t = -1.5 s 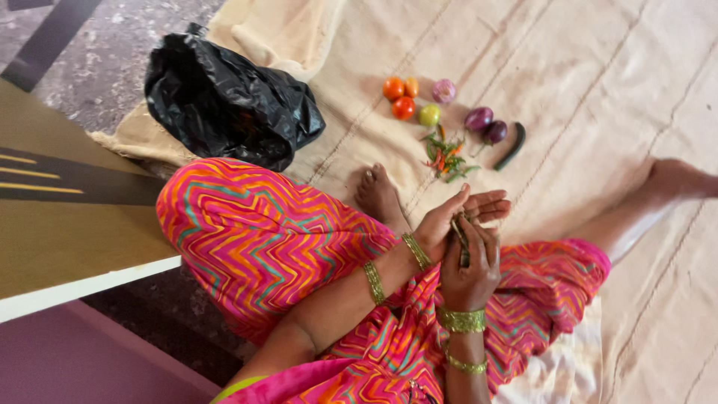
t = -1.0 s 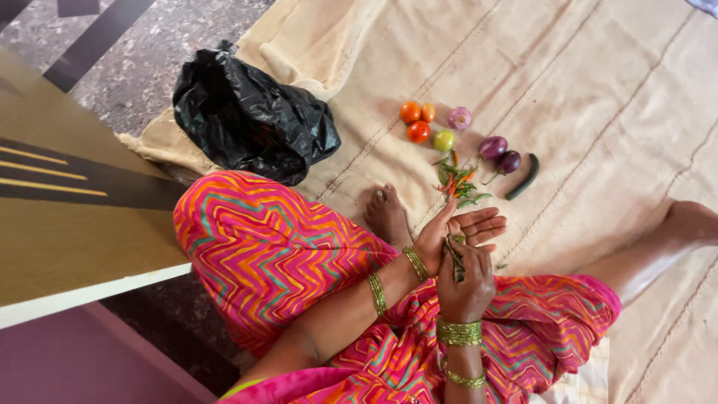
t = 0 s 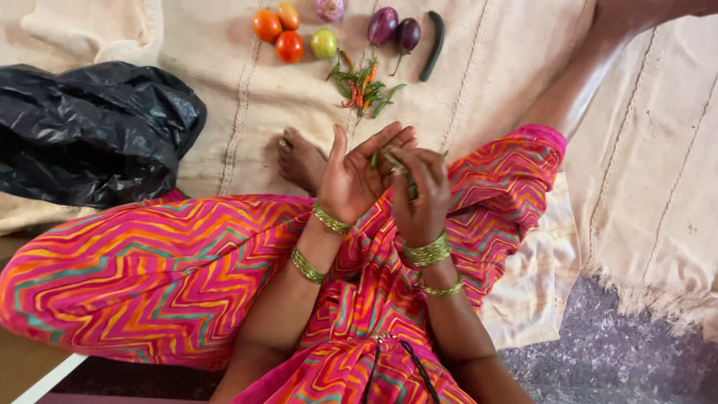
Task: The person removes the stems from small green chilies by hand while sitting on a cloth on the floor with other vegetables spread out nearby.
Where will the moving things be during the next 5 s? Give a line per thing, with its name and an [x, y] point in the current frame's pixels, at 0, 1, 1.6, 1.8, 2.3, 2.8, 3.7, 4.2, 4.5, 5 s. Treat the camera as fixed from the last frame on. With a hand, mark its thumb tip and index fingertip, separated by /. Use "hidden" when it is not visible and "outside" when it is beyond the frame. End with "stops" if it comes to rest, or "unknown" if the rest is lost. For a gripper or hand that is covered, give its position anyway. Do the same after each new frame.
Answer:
small folded checkered cloth: [401, 172] [386, 186] [394, 191] [365, 204] [369, 190] [390, 171] [379, 177] [376, 189] [450, 196] [361, 200]
small green chili: [374, 159] [379, 165] [367, 184] [368, 180] [370, 173] hidden hidden [381, 156] [374, 183] hidden
left hand: [334, 126]/[397, 125] [349, 136]/[401, 136] [348, 134]/[398, 132] [345, 136]/[395, 134] [346, 138]/[396, 140] [348, 139]/[395, 140] [345, 144]/[391, 139] [343, 142]/[390, 141] [331, 150]/[388, 148] [332, 141]/[389, 130]
right hand: [402, 170]/[398, 151] [372, 181]/[374, 170] [384, 185]/[390, 169] [366, 206]/[360, 188] [368, 191]/[363, 178] [388, 168]/[387, 154] [379, 175]/[377, 160] [371, 185]/[370, 170] [450, 194]/[451, 177] [368, 211]/[358, 196]

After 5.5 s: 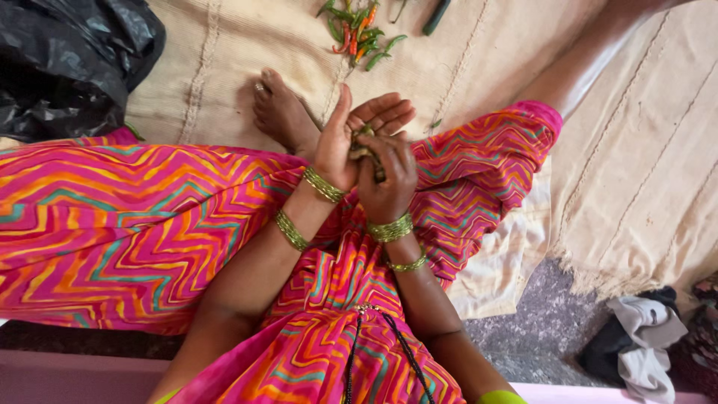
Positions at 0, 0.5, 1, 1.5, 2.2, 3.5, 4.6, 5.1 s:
small folded checkered cloth: [366, 149] [382, 140] [423, 144] [413, 153] [410, 153] [456, 158] [479, 169] [383, 152]
black plastic bag: [67, 62] [67, 62] [67, 62] outside [84, 86] [127, 39] stops
small bunch of red and green chilies: hidden hidden hidden hidden hidden [352, 68] [438, 109] [438, 109]
left hand: [338, 89]/[395, 99] [361, 100]/[396, 107] [312, 54]/[280, 33] outside outside [349, 69]/[352, 81] [412, 113]/[419, 110] [373, 144]/[379, 131]
right hand: [368, 155]/[363, 138] [378, 135]/[376, 120] [417, 136]/[420, 126] [409, 147]/[412, 138] [406, 149]/[410, 140] [454, 153]/[454, 147] [478, 165]/[480, 159] [390, 156]/[391, 139]

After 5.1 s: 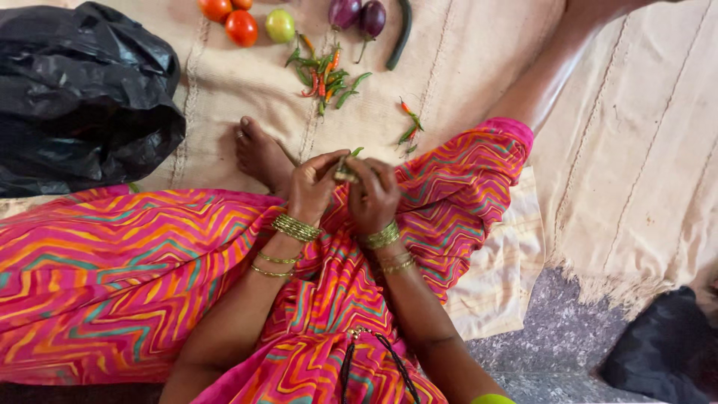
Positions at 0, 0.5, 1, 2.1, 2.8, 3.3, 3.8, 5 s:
small folded checkered cloth: [347, 172] [349, 143] [346, 163] [348, 165] [359, 151] [343, 164] [348, 161] [351, 154]
small green chili: [355, 154] [352, 145] [348, 136] [353, 141] [351, 142] [350, 143] [350, 140] hidden
left hand: [343, 166]/[348, 152] [330, 154]/[334, 139] [332, 152]/[337, 140] [336, 156]/[341, 144] [340, 160]/[345, 148] [335, 158]/[339, 147] [334, 158]/[339, 146] [334, 161]/[340, 158]
right hand: [356, 174]/[351, 158] [351, 154]/[345, 132] [344, 168]/[339, 146] [351, 170]/[346, 147] [360, 163]/[358, 140] [348, 169]/[341, 148] [351, 163]/[344, 143] [356, 166]/[347, 142]

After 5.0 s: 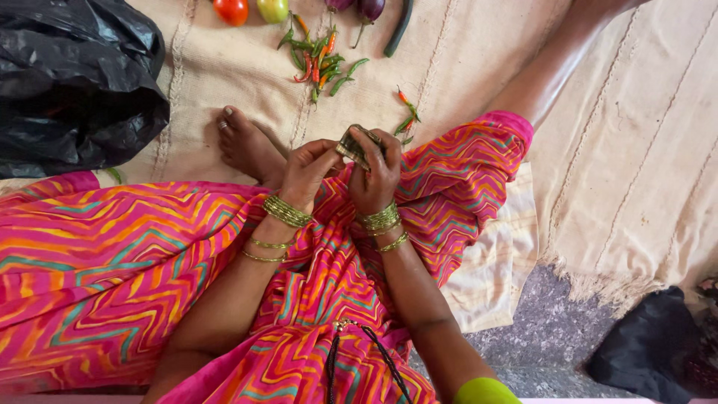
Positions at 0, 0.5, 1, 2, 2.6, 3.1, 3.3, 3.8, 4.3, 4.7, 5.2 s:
small folded checkered cloth: [357, 146] [358, 150] [350, 165] [357, 157] [352, 164] [349, 164] [354, 153] [351, 159] [347, 159] [352, 157] [373, 148]
right hand: [360, 159]/[353, 133] [365, 159]/[359, 136] [360, 167]/[351, 146] [364, 161]/[358, 139] [360, 168]/[353, 144] [356, 167]/[349, 145] [361, 164]/[356, 138] [358, 166]/[351, 142] [356, 165]/[348, 141] [358, 164]/[351, 140] [371, 145]/[372, 128]

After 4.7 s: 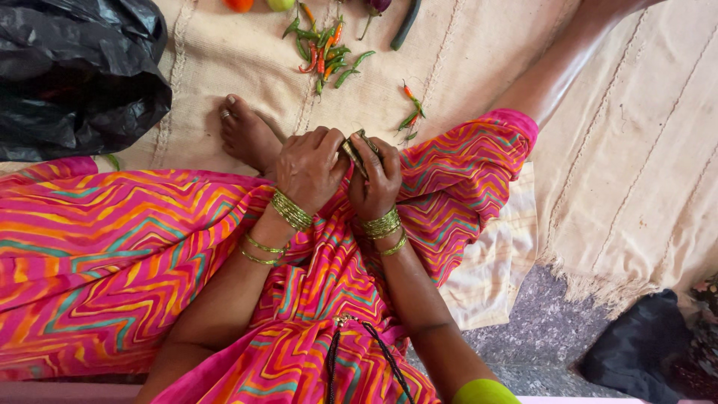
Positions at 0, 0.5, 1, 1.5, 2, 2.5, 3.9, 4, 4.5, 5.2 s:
small folded checkered cloth: [358, 153] [380, 145] [366, 142] [359, 156] [356, 160] [353, 162] [358, 156] [367, 148] [371, 147] [353, 161]
left hand: [346, 153]/[341, 143] [343, 140]/[346, 143] [348, 146]/[351, 156] [346, 149]/[345, 148] [345, 149]/[345, 148] [344, 149]/[345, 147] [343, 148]/[344, 146] [347, 152]/[347, 152] [350, 156]/[350, 153] [343, 144]/[343, 144]
right hand: [364, 161]/[358, 136] [377, 142]/[380, 124] [370, 154]/[366, 131] [370, 159]/[368, 137] [366, 164]/[358, 150] [363, 162]/[355, 150] [370, 162]/[360, 145] [377, 159]/[369, 139] [381, 159]/[371, 139] [368, 166]/[357, 148]

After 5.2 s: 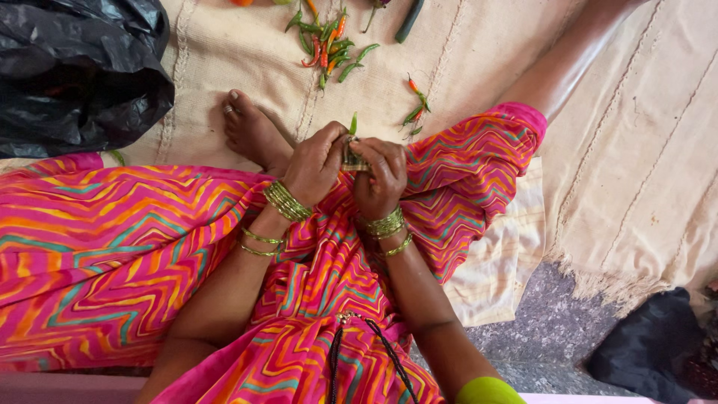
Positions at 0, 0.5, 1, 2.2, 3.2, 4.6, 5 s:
small folded checkered cloth: [355, 156] [359, 154] [382, 157] [358, 188] [329, 218] [341, 213] [369, 201]
small green chili: [352, 127] [359, 130] [364, 145] [333, 170] [345, 181] [345, 171] [347, 169]
left hand: [344, 139]/[345, 138] [344, 151]/[347, 146] [355, 158]/[350, 155] [326, 186]/[327, 177] [335, 191]/[338, 183] [329, 183]/[338, 162] [335, 185]/[341, 161]
right hand: [370, 161]/[358, 143] [371, 160]/[361, 142] [384, 160]/[383, 144] [356, 188]/[362, 170] [347, 222]/[331, 209] [348, 212]/[338, 199] [365, 196]/[370, 197]

